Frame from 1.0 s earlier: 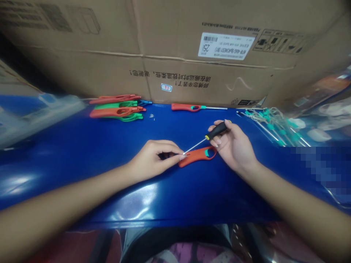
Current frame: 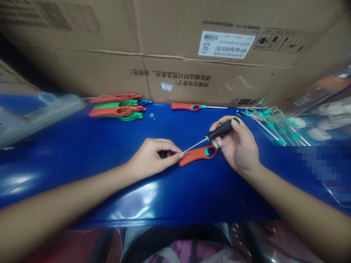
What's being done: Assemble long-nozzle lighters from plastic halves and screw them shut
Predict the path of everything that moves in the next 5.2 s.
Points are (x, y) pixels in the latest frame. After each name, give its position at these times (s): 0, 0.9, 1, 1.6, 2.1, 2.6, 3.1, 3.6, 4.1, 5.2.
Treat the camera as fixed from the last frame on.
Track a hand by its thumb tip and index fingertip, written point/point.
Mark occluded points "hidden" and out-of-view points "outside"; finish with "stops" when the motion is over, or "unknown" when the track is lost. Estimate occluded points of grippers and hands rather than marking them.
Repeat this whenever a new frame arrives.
black and yellow screwdriver: (218, 131) (228, 135) (229, 132) (208, 128) (209, 133) (207, 135) (208, 135) (202, 135) (200, 129) (203, 139)
left hand: (183, 155)/(183, 158) (185, 159)/(186, 160) (187, 159)/(187, 160) (187, 172)/(192, 151) (184, 168)/(191, 156) (183, 167)/(192, 156) (183, 168)/(191, 155) (183, 167)/(191, 156) (183, 168)/(192, 156) (185, 166)/(194, 157)
right hand: (231, 120)/(224, 123) (226, 136)/(240, 112) (224, 137)/(243, 113) (196, 137)/(203, 108) (198, 140)/(205, 117) (198, 142)/(203, 121) (198, 143)/(203, 120) (194, 146)/(198, 116) (195, 140)/(197, 110) (204, 144)/(190, 118)

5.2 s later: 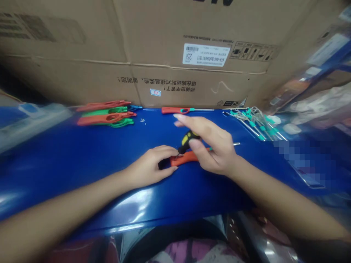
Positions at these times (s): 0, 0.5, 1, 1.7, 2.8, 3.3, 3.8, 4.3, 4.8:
black and yellow screwdriver: (188, 140) (200, 132) (209, 131) (205, 128) (202, 133) (202, 134) (201, 131) (205, 133) (199, 130)
orange long-nozzle lighter: (190, 156) (204, 155) stops
left hand: (177, 167)/(185, 158) (191, 162)/(198, 153) (194, 161)/(200, 150) (194, 161)/(201, 153) (194, 161)/(199, 155) (195, 162)/(200, 155) (195, 162)/(198, 155) (195, 162)/(201, 154) (194, 161)/(198, 156)
right hand: (189, 145)/(174, 123) (200, 131)/(184, 119) (197, 135)/(196, 125) (198, 130)/(191, 120) (209, 129)/(190, 115) (207, 133)/(188, 114) (205, 129)/(187, 111) (207, 129)/(188, 120) (204, 126)/(184, 111)

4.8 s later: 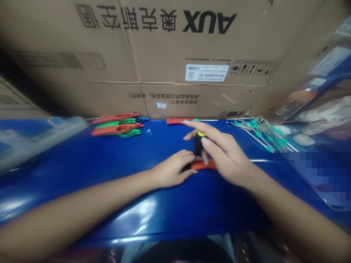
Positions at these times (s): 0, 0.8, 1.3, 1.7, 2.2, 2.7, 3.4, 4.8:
black and yellow screwdriver: (199, 142) (206, 143) (204, 147) (204, 141) (206, 140) (207, 148) (242, 118) (242, 129)
orange long-nozzle lighter: (207, 164) (207, 164) (203, 166) (209, 164) (209, 164) (204, 165) (188, 136) (184, 126)
orange plastic lighter half: (114, 129) (114, 129) (114, 129) (114, 129) (114, 129) (114, 129) (114, 129) (126, 126)
orange plastic lighter half: (114, 132) (114, 132) (114, 132) (114, 132) (114, 132) (114, 132) (114, 132) (126, 128)
left hand: (197, 172)/(201, 167) (196, 172)/(203, 163) (196, 171)/(202, 166) (197, 172)/(203, 163) (198, 173)/(205, 162) (198, 171)/(200, 165) (170, 138)/(176, 132) (130, 132)/(129, 129)
right hand: (203, 139)/(184, 125) (195, 147)/(192, 137) (192, 151)/(190, 141) (200, 143)/(190, 132) (201, 145)/(192, 133) (204, 155)/(185, 141) (232, 118)/(240, 115) (235, 131)/(240, 125)

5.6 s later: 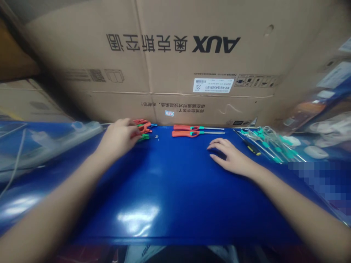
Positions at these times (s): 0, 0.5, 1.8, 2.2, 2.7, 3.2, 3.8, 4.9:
orange plastic lighter half: (138, 133) (186, 170) (193, 158) (198, 150) (193, 177) (194, 176) (194, 169) (190, 169)
orange plastic lighter half: (138, 135) (186, 174) (191, 162) (192, 162) (191, 160) (190, 160) (181, 157) (181, 157)
left hand: (140, 135)/(140, 136) (186, 176)/(189, 171) (178, 164)/(178, 150) (178, 165)/(178, 151) (177, 164)/(179, 152) (182, 172)/(183, 161) (176, 171)/(183, 164) (178, 175)/(178, 168)
right hand: (212, 155)/(208, 151) (198, 179)/(192, 178) (204, 169)/(207, 168) (210, 148)/(213, 154) (205, 168)/(216, 174) (205, 170)/(202, 164) (211, 152)/(210, 152) unknown

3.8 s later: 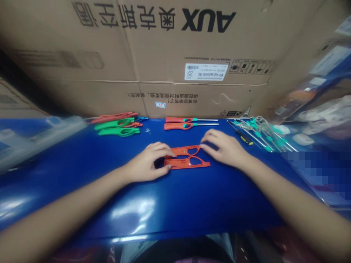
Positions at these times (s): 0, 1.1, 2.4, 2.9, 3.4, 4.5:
orange plastic lighter half: (186, 163) (180, 163) (174, 165) (172, 164) (172, 166) (173, 168)
metal nozzle with wired igniter: hidden hidden (189, 160) (191, 165) (190, 164) (191, 168)
left hand: (169, 166)/(176, 158) (170, 169)/(170, 162) (170, 167)/(168, 164) (169, 160)/(170, 160) (166, 164)/(170, 163) (170, 165)/(173, 165)

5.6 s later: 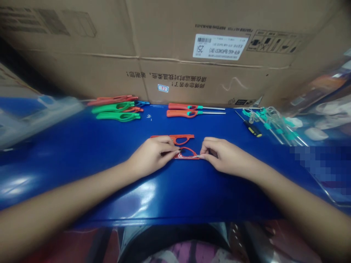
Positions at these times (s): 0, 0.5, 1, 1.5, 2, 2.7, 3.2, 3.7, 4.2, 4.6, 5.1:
left hand: (178, 153)/(182, 154) (177, 154)/(180, 156) (177, 153)/(177, 155) (178, 153)/(177, 153) (179, 154)/(177, 153) (179, 154)/(174, 154) (175, 160)/(181, 154) (176, 159)/(185, 152) (178, 159)/(187, 153) (179, 160)/(187, 155) (181, 162)/(188, 155)
right hand: (202, 155)/(204, 157) (203, 154)/(205, 157) (204, 154)/(206, 158) (204, 154)/(205, 157) (204, 154)/(205, 157) (204, 154)/(206, 157) (205, 154)/(207, 158) (207, 154)/(212, 160) (209, 154)/(208, 157) (207, 154)/(211, 158) (199, 154)/(199, 156)

